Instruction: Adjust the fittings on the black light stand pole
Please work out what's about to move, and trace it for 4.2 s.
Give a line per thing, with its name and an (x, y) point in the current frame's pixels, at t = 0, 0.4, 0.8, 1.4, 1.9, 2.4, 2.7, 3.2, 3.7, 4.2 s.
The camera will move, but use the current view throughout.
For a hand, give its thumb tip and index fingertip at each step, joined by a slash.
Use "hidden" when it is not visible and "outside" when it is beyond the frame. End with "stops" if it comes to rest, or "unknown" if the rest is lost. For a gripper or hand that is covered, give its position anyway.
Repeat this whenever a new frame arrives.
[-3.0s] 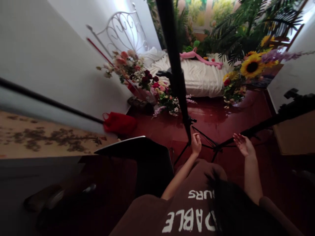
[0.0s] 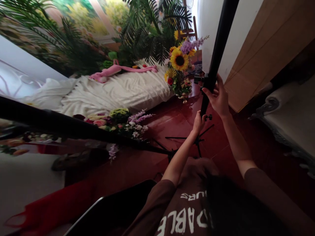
black light stand: (123, 141) (123, 141) (123, 141) (123, 141) (123, 141) (123, 141) (109, 134) (107, 131) (109, 128) (97, 137)
black light stand with hanging cord: (206, 98) (206, 98) (206, 100) (206, 101) (203, 107) stops
left hand: (205, 114)/(204, 112) (207, 115)/(201, 109) (205, 115)/(203, 111) (205, 116)/(203, 111) (179, 131)/(181, 129) (139, 155)/(140, 152) (132, 146)/(133, 139) (133, 141)/(135, 137) stops
right hand: (203, 89)/(213, 68) (199, 107)/(205, 95) (209, 118)/(209, 110) unknown

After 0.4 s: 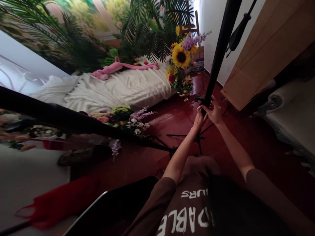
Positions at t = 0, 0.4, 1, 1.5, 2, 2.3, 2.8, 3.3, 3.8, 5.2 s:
black light stand: (125, 136) (125, 136) (125, 136) (125, 136) (125, 136) (111, 129) (110, 126) (112, 124) (100, 132) (112, 125)
black light stand with hanging cord: (209, 95) (208, 97) (208, 98) (205, 104) stops
left hand: (208, 113)/(203, 106) (207, 113)/(204, 108) (207, 113)/(204, 108) (180, 128)/(182, 126) (141, 150)/(142, 147) (134, 142)/(136, 136) (135, 137)/(137, 133) (135, 138)/(137, 134) stops
right hand: (201, 104)/(207, 91) (210, 115)/(210, 107) unknown

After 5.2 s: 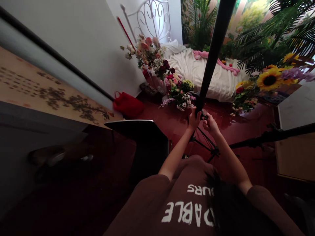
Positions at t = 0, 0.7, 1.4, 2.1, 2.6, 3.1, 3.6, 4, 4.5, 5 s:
black light stand: (203, 93) (203, 93) (198, 102) stops
black light stand with hanging cord: (271, 136) (271, 136) (271, 136) (279, 133) (280, 133) (279, 134) (285, 132) (278, 132) stops
left hand: (200, 112)/(199, 108) (197, 117)/(196, 112) (245, 137)/(247, 130) (258, 143)/(258, 141) stops
right hand: (207, 112)/(207, 123) (214, 126)/(210, 130) (260, 148)/(257, 148) (264, 149)/(261, 149) (263, 149)/(268, 146) (265, 145)/(268, 141) (284, 133)/(289, 130) (286, 140)/(288, 135) (263, 152)/(266, 147) (269, 147)/(258, 152)

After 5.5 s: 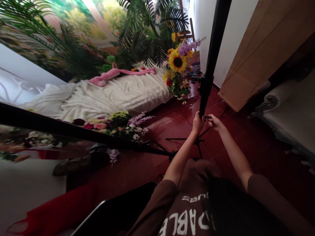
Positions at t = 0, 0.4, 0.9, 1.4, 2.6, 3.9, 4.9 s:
black light stand: (123, 144) (123, 144) (123, 144) (113, 134) (107, 134) (110, 135) (111, 133)
left hand: (204, 115)/(202, 113) (187, 127)/(187, 125) (131, 146)/(127, 146) (132, 147)/(135, 139) unknown
right hand: (208, 114)/(211, 119) (205, 123)/(200, 124) (171, 138)/(166, 142) (146, 139)/(148, 147) (116, 152)/(123, 146) (145, 149)/(144, 143) (146, 149)/(146, 139)

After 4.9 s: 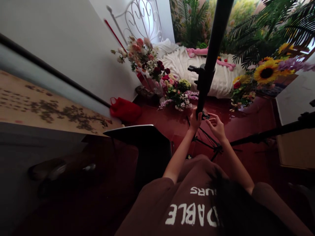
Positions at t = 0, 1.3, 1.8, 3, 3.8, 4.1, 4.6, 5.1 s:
black light stand: (203, 94) (201, 102) stops
black light stand with hanging cord: (276, 132) (276, 132) (276, 132) (276, 125) (281, 126) (280, 124) (278, 125) (277, 126)
left hand: (200, 112)/(200, 108) (208, 130)/(207, 127) (261, 136)/(262, 129) (261, 138)/(259, 135) (262, 139)/(262, 133) stops
right hand: (206, 121)/(208, 115) (239, 135)/(235, 138) (273, 146)/(269, 144) (268, 144)/(267, 146) (289, 125)/(314, 117) (269, 130)/(287, 125) (270, 145)/(273, 140) (270, 144)/(264, 143)

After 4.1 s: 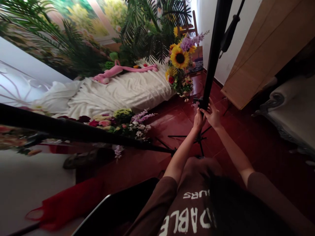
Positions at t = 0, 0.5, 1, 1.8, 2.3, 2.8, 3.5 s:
black light stand: (123, 140) (123, 140) (123, 140) (123, 140) (123, 140) (114, 134) (116, 131)
black light stand with hanging cord: (206, 95) (206, 97) (206, 97) (206, 99) (206, 103) stops
left hand: (206, 112)/(203, 108) (206, 113)/(203, 109) (206, 113)/(203, 109) (206, 114)/(204, 111) (145, 154)/(141, 153) (132, 145)/(136, 139) (135, 141)/(138, 137)
right hand: (200, 108)/(207, 94) (211, 117)/(210, 111) (211, 115)/(210, 116) (213, 114)/(210, 118) (193, 122)/(191, 123) (149, 135)/(154, 143) (144, 136)/(155, 140)

